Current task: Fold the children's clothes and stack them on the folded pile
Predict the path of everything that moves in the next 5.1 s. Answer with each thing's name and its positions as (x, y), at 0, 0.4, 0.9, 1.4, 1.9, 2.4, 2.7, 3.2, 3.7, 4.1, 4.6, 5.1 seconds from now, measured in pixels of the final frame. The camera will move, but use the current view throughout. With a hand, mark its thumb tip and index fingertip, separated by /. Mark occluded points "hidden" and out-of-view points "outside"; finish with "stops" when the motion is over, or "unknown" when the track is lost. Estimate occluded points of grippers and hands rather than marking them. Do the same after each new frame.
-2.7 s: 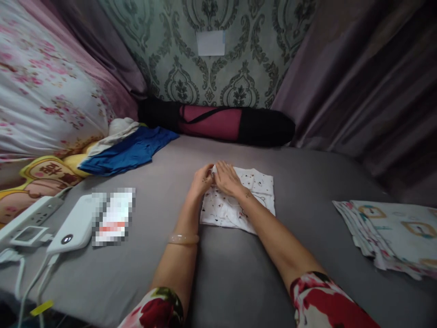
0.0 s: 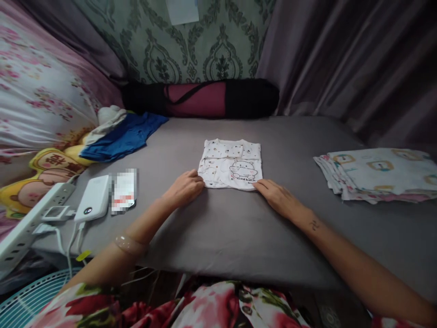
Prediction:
white patterned baby shirt: (231, 165) (232, 164) (230, 165) (233, 183) (234, 172) (235, 167) (236, 167) (234, 166) stops
right hand: (264, 191)/(253, 190) (259, 190)/(251, 185) (266, 187)/(255, 185) (278, 213)/(261, 212) (266, 172)/(259, 169) (260, 158)/(255, 156) (258, 157)/(259, 154) (262, 156)/(263, 150) (231, 172)/(227, 160) (231, 169)/(228, 160) (232, 168)/(230, 158) (241, 168)/(243, 157)

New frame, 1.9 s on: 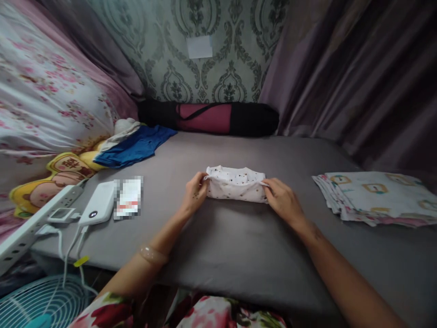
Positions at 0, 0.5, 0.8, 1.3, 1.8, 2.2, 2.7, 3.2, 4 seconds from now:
left hand: (207, 181)/(209, 180) (211, 169)/(214, 167) (212, 168)/(212, 169) (210, 165)/(207, 163) (230, 181)/(227, 172) (231, 180)/(227, 173) (229, 181)/(227, 172) (227, 181)/(221, 170) (216, 182)/(215, 170)
right hand: (266, 187)/(259, 184) (261, 173)/(256, 171) (259, 173)/(260, 170) (262, 171)/(263, 166) (232, 185)/(229, 173) (233, 182)/(231, 173) (234, 181)/(232, 172) (242, 181)/(245, 172) (256, 185)/(254, 174)

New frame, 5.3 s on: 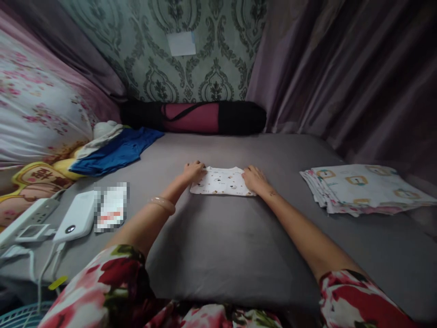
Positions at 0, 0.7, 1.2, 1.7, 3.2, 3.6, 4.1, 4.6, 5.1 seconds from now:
white patterned baby shirt: (223, 181) (225, 173) (228, 187) stops
left hand: (206, 171)/(206, 168) (204, 162)/(204, 158) (197, 192)/(205, 191) (209, 192)/(215, 186) (220, 187)/(214, 176) (216, 184)/(211, 173) (210, 185)/(205, 175) (215, 186)/(209, 175) (223, 188)/(219, 176)
right hand: (243, 173)/(243, 173) (251, 167)/(250, 166) (262, 193)/(253, 194) (250, 195)/(241, 189) (235, 191)/(234, 177) (240, 187)/(239, 174) (245, 188)/(245, 177) (242, 186)/(245, 175) (234, 189)/(236, 176)

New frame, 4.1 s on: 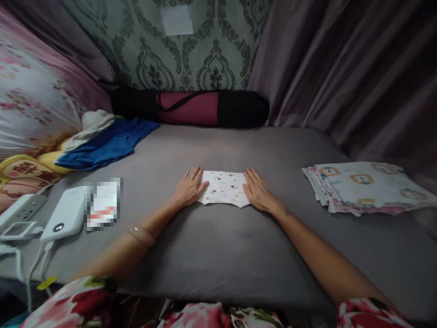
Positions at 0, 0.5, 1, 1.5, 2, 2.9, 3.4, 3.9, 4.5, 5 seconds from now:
white patterned baby shirt: (224, 188) (226, 187) (226, 186) (226, 184) (229, 185) (224, 187) (226, 187) (289, 179) (387, 180) (401, 182)
left hand: (207, 182)/(202, 170) (213, 182)/(207, 170) (221, 185)/(217, 172) (223, 185)/(223, 173) (199, 172)/(198, 166) (199, 182)/(194, 185) (205, 177)/(197, 179) (264, 157)/(255, 160) (355, 166)/(349, 170) (360, 177)/(353, 181)
right hand: (245, 185)/(245, 173) (242, 183)/(244, 172) (233, 186)/(235, 173) (228, 187)/(228, 173) (211, 186)/(212, 172) (254, 186)/(258, 192) (250, 185)/(256, 188) (325, 185)/(331, 186) outside/(428, 174) unknown

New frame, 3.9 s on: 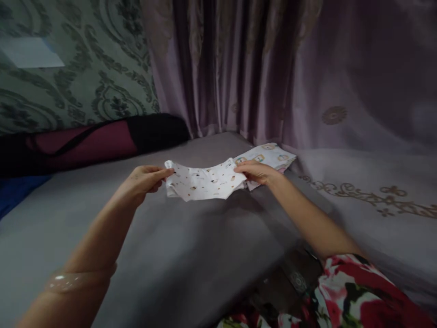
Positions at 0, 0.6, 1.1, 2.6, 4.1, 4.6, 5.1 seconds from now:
white patterned baby shirt: (205, 180) (270, 152) (277, 148) (229, 171) stops
blue Pepsi T-shirt: (15, 192) (15, 192) (15, 192) (15, 192) (15, 192) outside outside
left hand: (176, 171)/(172, 175) (246, 152)/(244, 156) (254, 158)/(252, 162) (150, 220)/(149, 222) outside unknown
right hand: (234, 173)/(236, 172) (285, 143)/(282, 143) unknown

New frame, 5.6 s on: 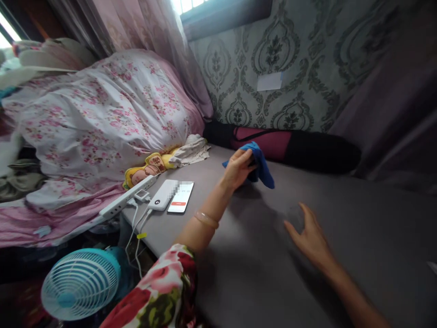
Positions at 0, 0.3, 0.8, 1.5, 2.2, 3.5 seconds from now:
blue Pepsi T-shirt: (255, 164) (285, 187) (320, 232) (306, 263) (289, 259) (295, 262)
left hand: (251, 150)/(253, 149) (288, 186)/(288, 182) (273, 188)/(268, 193) (283, 222)/(283, 231) (237, 214)/(236, 214) (268, 222)/(268, 218)
right hand: (289, 219)/(300, 204) (296, 207)/(298, 198) unknown

